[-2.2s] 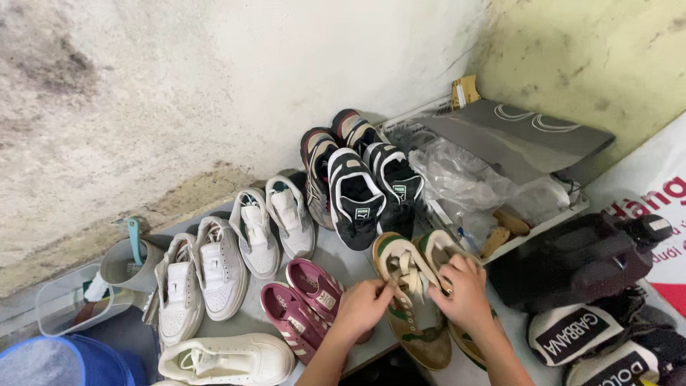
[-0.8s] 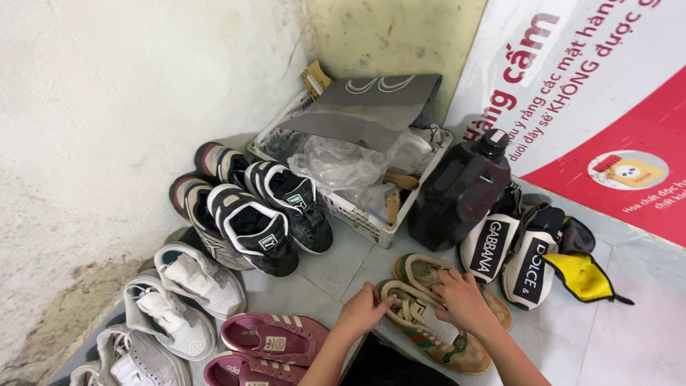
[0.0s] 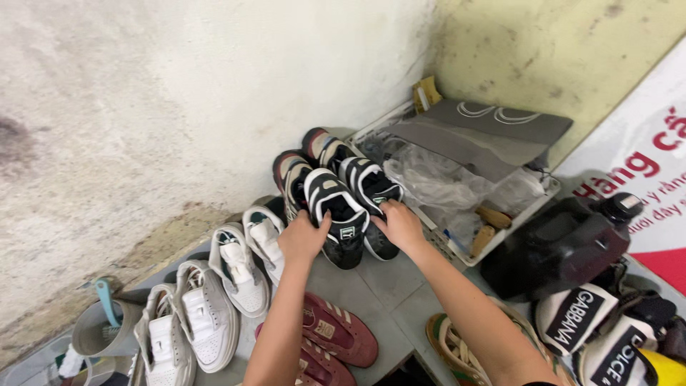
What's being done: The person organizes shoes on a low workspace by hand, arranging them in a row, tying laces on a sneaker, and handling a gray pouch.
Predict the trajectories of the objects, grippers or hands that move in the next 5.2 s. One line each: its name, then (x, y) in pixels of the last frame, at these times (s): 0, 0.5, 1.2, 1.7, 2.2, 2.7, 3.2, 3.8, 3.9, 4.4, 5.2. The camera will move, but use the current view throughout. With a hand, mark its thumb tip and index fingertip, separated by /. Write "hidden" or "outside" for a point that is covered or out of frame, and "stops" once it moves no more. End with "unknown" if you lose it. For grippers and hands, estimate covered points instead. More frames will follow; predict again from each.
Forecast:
tan sneaker with green stripes: (456, 354) (456, 354) (456, 354) (456, 354) (456, 354) (507, 383) outside (520, 339) stops
tan sneaker with green stripes: (525, 338) (525, 338) (525, 338) (525, 338) (525, 338) (521, 345) (498, 296) stops
black Puma sneaker: (337, 218) (368, 287) (370, 285) (366, 284) (363, 273) (456, 256) stops
black Puma sneaker: (372, 204) (403, 258) (406, 264) (460, 228) stops
gray sneaker with red tongue: (293, 182) (293, 182) (293, 182) (301, 195) (299, 176) stops
gray sneaker with red tongue: (329, 152) (329, 152) (329, 152) (332, 171) (331, 153) stops
yellow and dark gray cloth: (665, 368) (665, 368) (665, 368) (665, 368) (665, 368) (665, 368) (665, 368) outside (554, 378) outside outside
left hand: (327, 214)/(310, 223) (341, 267)/(330, 280) (330, 248)/(317, 262) (312, 221)/(291, 208) (383, 279)/(383, 267) (460, 372)/(472, 313) (464, 370)/(463, 314) outside/(526, 345) (526, 384)/(534, 344) (526, 340)/(532, 330) outside
right hand: (373, 220)/(382, 214) (396, 264)/(400, 255) (385, 256)/(391, 244) (336, 216)/(328, 185) (435, 308)/(432, 290) outside/(576, 378) outside (593, 375)/(606, 358) (576, 376)/(585, 355) outside outside

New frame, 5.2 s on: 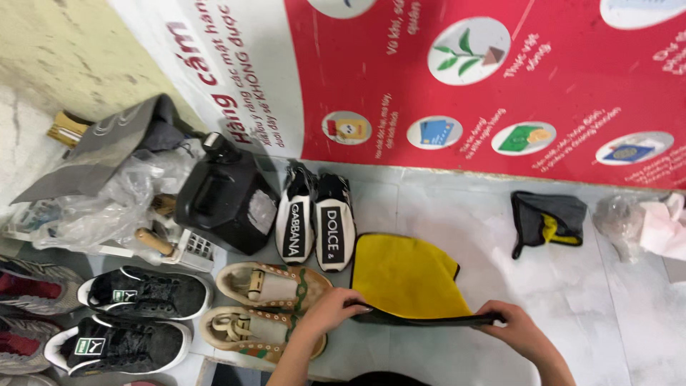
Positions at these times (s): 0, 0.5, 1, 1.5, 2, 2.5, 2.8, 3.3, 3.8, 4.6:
yellow and dark gray cloth: (409, 284) (416, 277) (407, 266) (410, 266) (410, 266) (410, 266) (410, 266) (410, 266) (410, 266) (408, 291)
yellow and dark gray cloth: (548, 220) (548, 220) (508, 219) (431, 255) (432, 231) (434, 224) (421, 202) (417, 255) (416, 233) (412, 268)
left hand: (367, 311)/(367, 304) (383, 256)/(377, 239) (408, 261)/(402, 241) (418, 243)/(413, 212) (424, 246)/(407, 224) (373, 221)/(376, 211) (362, 185)/(365, 173) (371, 248)/(368, 244) (377, 226)/(376, 213) (366, 276)/(356, 265)
right hand: (476, 325)/(476, 318) (467, 251)/(488, 239) (506, 215)/(510, 210) (486, 210)/(493, 206) (443, 184)/(451, 177) (495, 166)/(502, 166) (522, 169)/(527, 169) (485, 241)/(487, 240) (449, 221)/(453, 213) (449, 269)/(461, 263)

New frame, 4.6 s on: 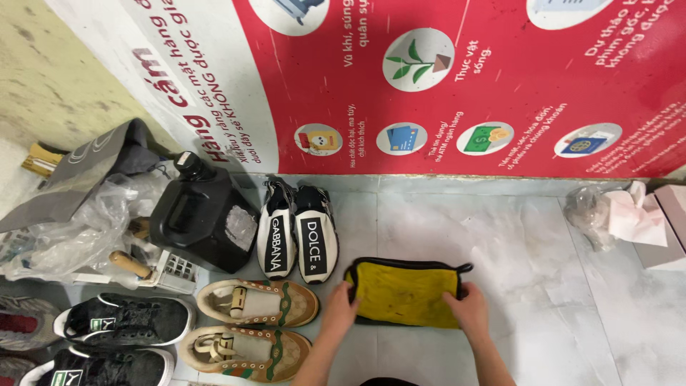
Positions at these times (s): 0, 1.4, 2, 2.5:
yellow and dark gray cloth: (402, 323) (314, 315) (314, 315) hidden
yellow and dark gray cloth: (406, 293) (316, 305) (316, 305) hidden
left hand: (359, 299)/(349, 286) outside outside outside
right hand: (445, 291)/(457, 285) (318, 349)/(328, 316) outside outside

